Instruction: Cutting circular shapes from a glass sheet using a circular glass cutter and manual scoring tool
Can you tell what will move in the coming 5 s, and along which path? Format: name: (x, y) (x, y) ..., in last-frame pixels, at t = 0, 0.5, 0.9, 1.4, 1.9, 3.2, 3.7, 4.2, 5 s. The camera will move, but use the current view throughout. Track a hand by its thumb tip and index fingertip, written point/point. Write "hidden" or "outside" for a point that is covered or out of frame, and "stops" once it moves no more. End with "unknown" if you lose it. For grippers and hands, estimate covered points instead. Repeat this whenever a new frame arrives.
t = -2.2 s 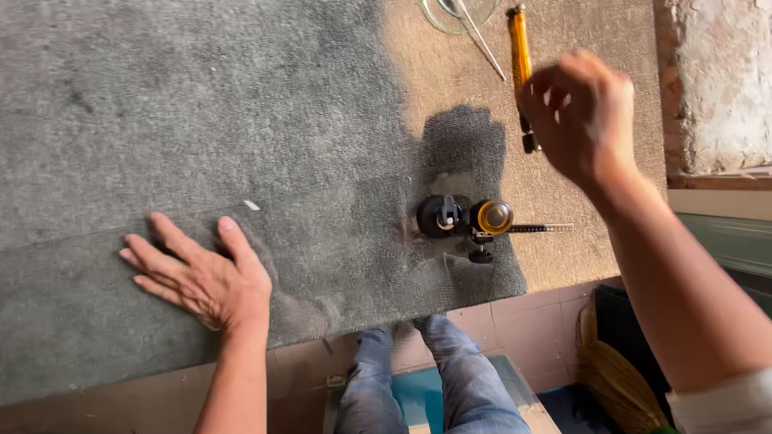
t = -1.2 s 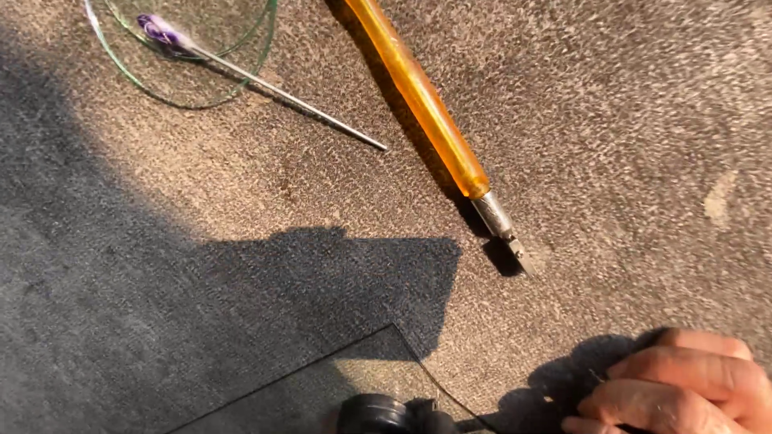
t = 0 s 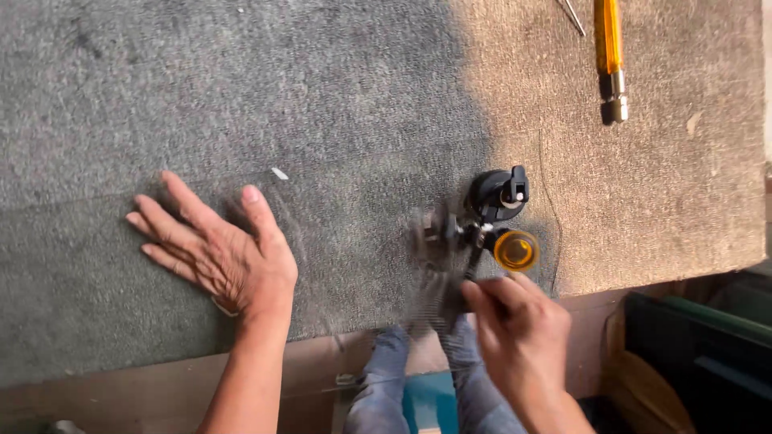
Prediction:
black circular glass cutter with suction cup and amber knob: (490, 230) (456, 229) (437, 253) (508, 151) (552, 179) (549, 199) (529, 264) (484, 168) outside
yellow-handled glass scoring tool: (610, 42) (610, 42) (610, 42) (610, 42) (610, 42) (610, 42) (610, 42) (585, 124) (549, 239)
left hand: (247, 190)/(163, 180) (249, 183)/(156, 175) (246, 185)/(153, 179) (249, 186)/(153, 178) (249, 180)/(154, 172) (309, 192)/(216, 158) (525, 256)/(514, 241) unknown
right hand: (466, 287)/(474, 303) (460, 258)/(446, 209) (453, 257)/(401, 193) (494, 110)/(548, 19) (588, 158)/(665, 112) (600, 171)/(632, 131) (511, 252)/(528, 241) (745, 271)/(748, 274) (570, 266)/(574, 259)

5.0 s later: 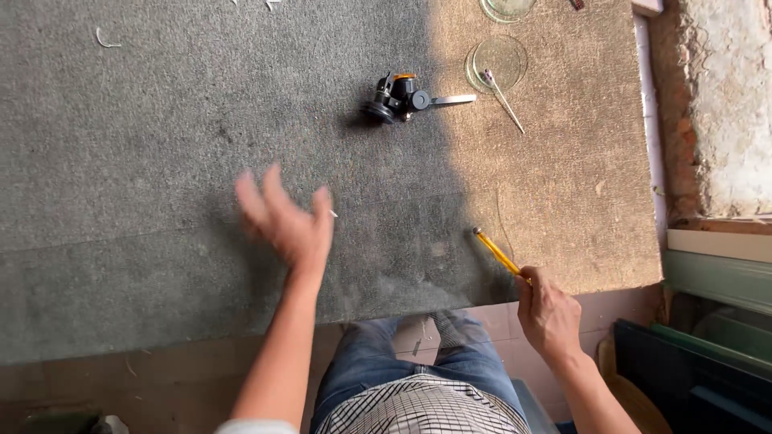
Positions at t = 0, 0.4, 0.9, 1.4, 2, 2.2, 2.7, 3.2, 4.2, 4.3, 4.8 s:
black circular glass cutter with suction cup and amber knob: (404, 100) (404, 100) (404, 100) (404, 100) (399, 97) (421, 121) (531, 345) (526, 287) (536, 277) stops
yellow-handled glass scoring tool: (507, 262) (504, 257) (609, 237) (581, 139) (571, 144) stops
long clear glass sheet: (223, 295) (223, 295) (229, 289) (239, 278) (259, 267) stops
left hand: (322, 191)/(274, 170) (158, 360)/(177, 383) (202, 351)/(216, 341) (212, 338)/(217, 341) (295, 297)/(272, 294) (360, 220)/(342, 209) (503, 357)/(503, 305) (506, 289)/(505, 255) (512, 291)/(506, 252) (508, 288)/(504, 255) (503, 282)/(511, 261)
right hand: (519, 280)/(524, 276) (518, 277)/(521, 274) (608, 256)/(614, 258) (588, 162)/(597, 158) (430, 107)/(441, 110) (458, 136)/(467, 138) (558, 372)/(560, 360) (578, 307)/(583, 307) (586, 276)/(588, 275) (591, 271)/(590, 275) (590, 264)/(582, 265)

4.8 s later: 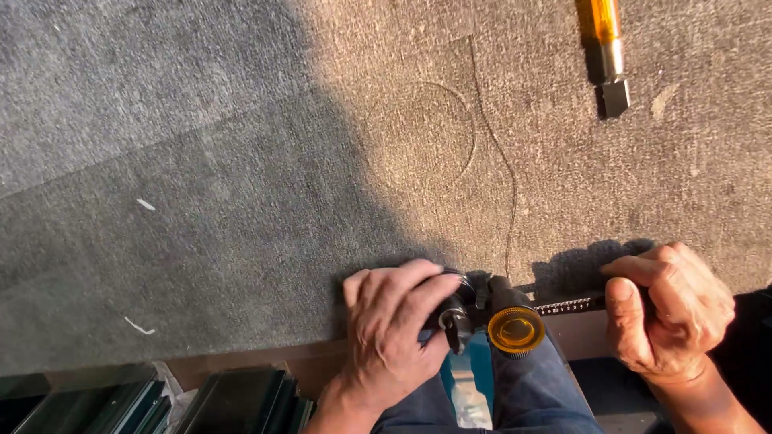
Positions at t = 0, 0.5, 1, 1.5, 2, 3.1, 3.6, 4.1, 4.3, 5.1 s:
black circular glass cutter with suction cup and amber knob: (496, 316) (491, 316) (494, 311) (495, 309) (486, 308) (498, 301) (468, 309) (453, 300) (458, 283) (475, 269)
left hand: (447, 307)/(456, 277) (450, 307)/(442, 272) (444, 311)/(448, 256) (464, 311)/(442, 259) (470, 313)/(448, 263) (456, 300)/(458, 257) (459, 335)/(444, 268) (461, 341)/(442, 270) (469, 323)/(443, 267) (471, 312)/(445, 262)
right hand: (619, 283)/(606, 272) (624, 287)/(616, 274) (628, 274)/(622, 273) (632, 269)/(624, 280) (634, 275)/(625, 275) (640, 264)/(639, 267) (466, 358)/(467, 321) (430, 334)/(450, 325) (439, 297)/(472, 302) (436, 258)/(462, 265)

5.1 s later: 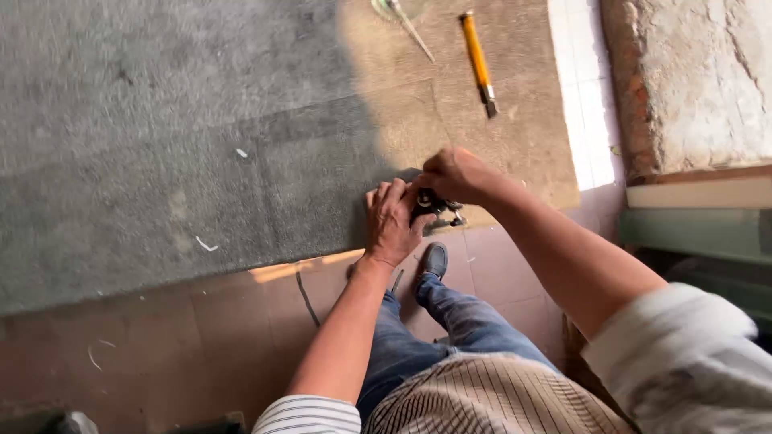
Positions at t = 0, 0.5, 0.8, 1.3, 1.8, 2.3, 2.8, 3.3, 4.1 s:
black circular glass cutter with suction cup and amber knob: (435, 205) (453, 204) (469, 179) (471, 164) (448, 211) (421, 219) (397, 206) (398, 235) (485, 186)
left hand: (435, 219)/(420, 189) (326, 172)/(288, 152) (326, 164)/(287, 146) (337, 154)/(303, 134) (335, 160)/(290, 138) (297, 169)/(240, 156) (257, 173)/(196, 167) stops
right hand: (416, 182)/(429, 191) (518, 189)/(526, 175) (522, 184)/(516, 188) (511, 195)/(511, 202) (512, 213)/(514, 206) (418, 268)/(417, 283) (401, 216)/(404, 218) (399, 243)/(376, 205) (485, 178)/(536, 166)

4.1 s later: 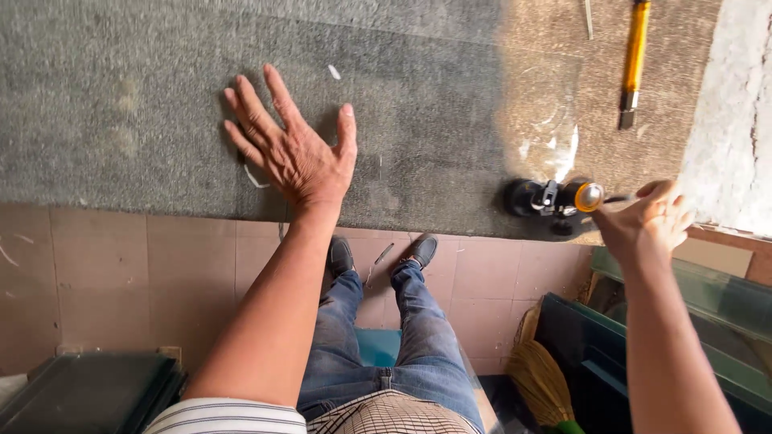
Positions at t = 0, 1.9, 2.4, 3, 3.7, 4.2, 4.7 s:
black circular glass cutter with suction cup and amber knob: (567, 199) hidden outside stops
yellow-handled glass scoring tool: (636, 60) (671, 40) (665, 61) (535, 256) (602, 235) (622, 120) (598, 89)
right hand: (583, 194)/(642, 199) (644, 96)/(642, 78) (648, 79)/(658, 88) (537, 281)/(534, 281) (587, 254)/(577, 268) (580, 106)/(586, 99) (559, 69)/(563, 77)

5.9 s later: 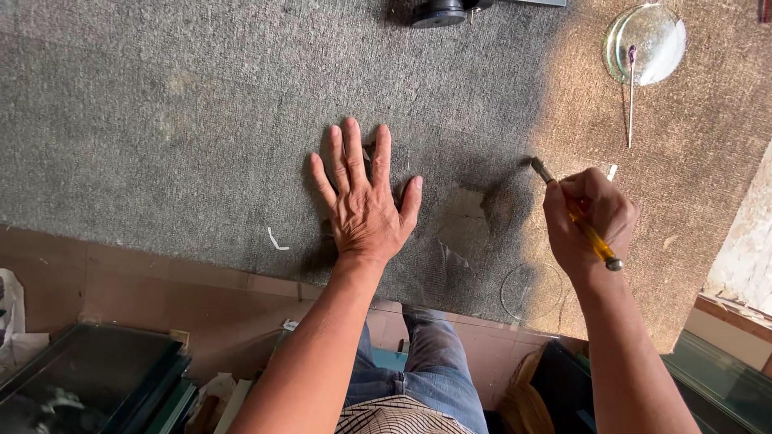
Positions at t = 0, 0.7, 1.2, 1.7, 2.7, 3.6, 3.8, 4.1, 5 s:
yellow-handled glass scoring tool: (575, 213) (569, 282) (543, 313) (523, 352) (521, 354) (512, 356) (536, 367) (589, 385) outside
long clear glass sheet: (235, 175) (235, 175) (235, 175) (235, 175) (279, 202) (267, 201) (230, 187) (234, 197) (234, 197)
small wavy-edged glass piece with two scored circles: hidden hidden hidden hidden hidden (531, 248) (542, 259) (572, 270) (599, 269)
left hand: (418, 178)/(382, 126) (420, 179)/(385, 126) (419, 178)/(385, 127) (422, 179)/(386, 128) (425, 299)/(429, 307) (409, 295)/(426, 309) (414, 299)/(426, 300) (525, 365)/(514, 359) (556, 324)/(548, 324)
right hand: (556, 186)/(567, 203) (548, 249)/(557, 269) (533, 281)/(538, 302) (513, 320)/(519, 343) (511, 322)/(508, 342) (499, 332)/(489, 358) (517, 347)/(524, 372) (569, 362)/(567, 388) (765, 361)/(733, 353)

